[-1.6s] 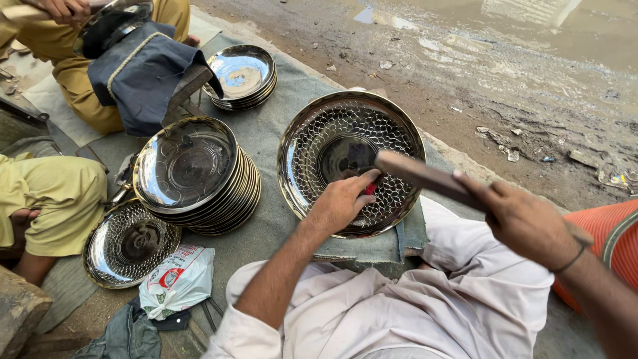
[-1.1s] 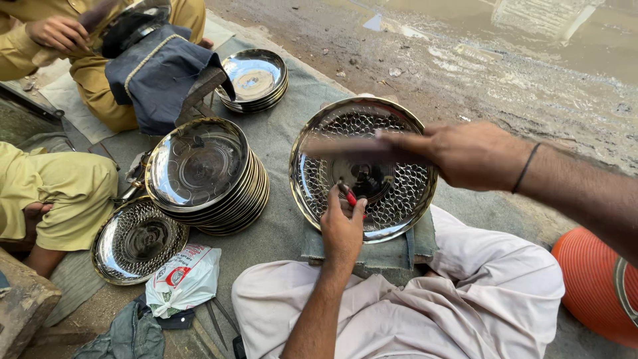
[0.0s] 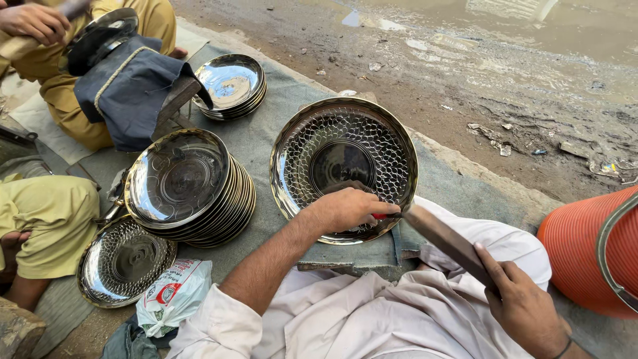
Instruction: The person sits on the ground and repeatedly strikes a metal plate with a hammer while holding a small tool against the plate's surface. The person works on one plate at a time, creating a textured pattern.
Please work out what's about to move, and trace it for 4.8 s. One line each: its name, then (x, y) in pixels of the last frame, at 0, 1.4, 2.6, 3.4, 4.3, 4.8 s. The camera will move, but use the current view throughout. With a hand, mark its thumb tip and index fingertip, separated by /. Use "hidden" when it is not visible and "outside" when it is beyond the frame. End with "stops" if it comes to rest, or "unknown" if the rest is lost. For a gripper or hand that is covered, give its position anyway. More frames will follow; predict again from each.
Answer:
flat wooden mallet stick: (478, 263) (415, 157) (476, 204) (468, 178) (464, 144) (491, 237)
small red-handled punch tool: (383, 214) (330, 199) (385, 190) (372, 191) (372, 187) (393, 202)
left hand: (374, 223)/(399, 207) (345, 201)/(326, 184) (390, 202)/(387, 172) (379, 204)/(370, 175) (383, 201)/(370, 172) (393, 216)/(401, 184)
right hand: (480, 292)/(487, 239) (416, 189)/(414, 137) (480, 227)/(470, 164) (487, 199)/(448, 155) (470, 174)/(446, 120) (503, 261)/(504, 200)

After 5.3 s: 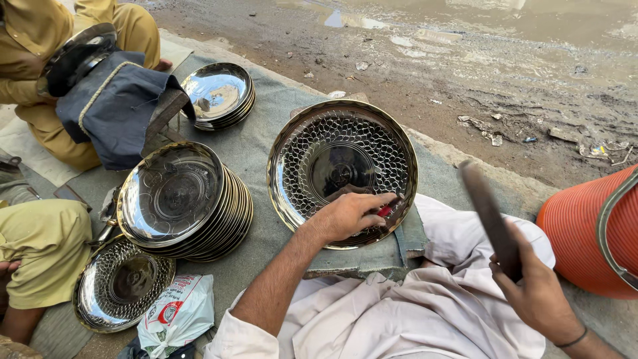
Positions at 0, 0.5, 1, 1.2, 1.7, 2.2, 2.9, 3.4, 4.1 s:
flat wooden mallet stick: (500, 239) (468, 194) (397, 155) (418, 142) (483, 220) (489, 256) (488, 258) (472, 231) (404, 131)
small red-handled punch tool: (386, 210) (370, 198) (340, 204) (363, 199) (380, 209) (375, 207) (381, 220) (334, 204) (326, 215)
left hand: (384, 224)/(397, 195) (375, 216)/(370, 182) (358, 212)/(340, 199) (372, 215)/(361, 183) (382, 224)/(388, 192) (371, 221)/(378, 194) (376, 235)/(390, 211) (345, 215)/(336, 190) (338, 219)/(318, 206)
right hand: (492, 273)/(507, 222) (473, 227)/(460, 171) (415, 165)/(370, 134) (432, 166)/(387, 124) (478, 254)/(481, 202) (476, 286)/(500, 241) (469, 288)/(486, 238) (460, 258)/(476, 208) (392, 141)/(343, 141)

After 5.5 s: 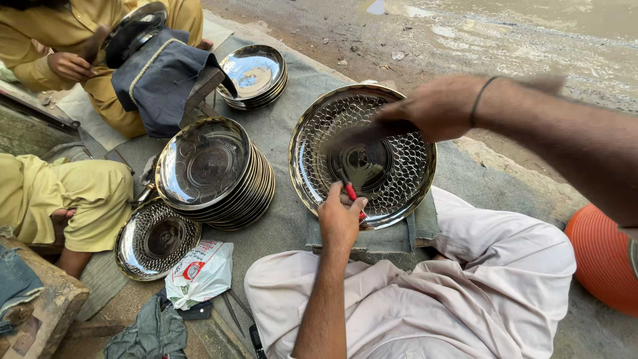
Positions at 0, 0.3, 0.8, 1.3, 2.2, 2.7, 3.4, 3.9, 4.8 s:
flat wooden mallet stick: (439, 115) (465, 113) (404, 110) (469, 117) (481, 136) (397, 122) (500, 235) (516, 256) (454, 169)
small red-handled punch tool: (352, 193) (359, 189) (350, 196) (362, 187) (366, 185) (358, 190) (400, 199) (402, 197) (361, 184)
left hand: (366, 200)/(353, 188) (371, 203)/(360, 184) (364, 200)/(349, 196) (375, 198)/(363, 185) (373, 197)/(362, 180) (372, 195)/(357, 182) (397, 211)/(409, 187) (397, 209)/(412, 183) (373, 192)/(357, 175)
right hand: (423, 121)/(381, 125) (447, 126)/(404, 115) (402, 120)/(349, 108) (447, 129)/(394, 117) (468, 155)/(421, 134) (409, 147)/(378, 108) (490, 267)/(500, 208) (492, 275)/(529, 230) (472, 199)/(456, 137)

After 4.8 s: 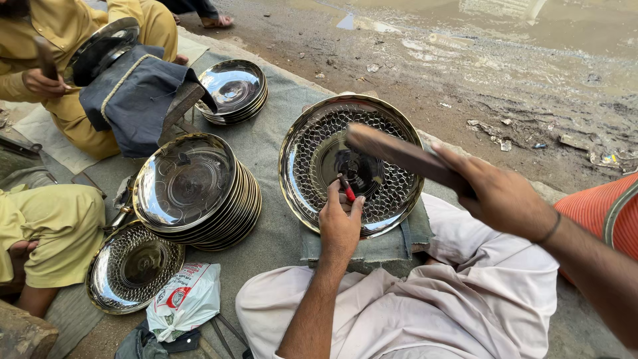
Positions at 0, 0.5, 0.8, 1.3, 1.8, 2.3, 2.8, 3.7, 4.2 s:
flat wooden mallet stick: (439, 172) (408, 137) (455, 132) (477, 241) (486, 222) (494, 184) (473, 198) (444, 138) (472, 182)
small red-handled punch tool: (349, 191) (354, 188) (358, 186) (383, 197) (381, 196) (365, 189) (364, 188) (343, 186) (367, 190)
left hand: (361, 198)/(344, 182) (364, 197)/(349, 179) (369, 196)/(356, 173) (385, 206)/(391, 179) (380, 209)/(388, 183) (369, 203)/(362, 176) (369, 198)/(365, 172) (352, 193)/(336, 176) (373, 201)/(372, 173)
right hand: (457, 200)/(439, 140) (440, 158)/(390, 119) (455, 163)/(435, 127) (480, 267)/(483, 219) (475, 250)/(489, 199) (474, 222)/(483, 173) (463, 222)/(464, 187) (414, 140)/(367, 124) (478, 221)/(460, 161)

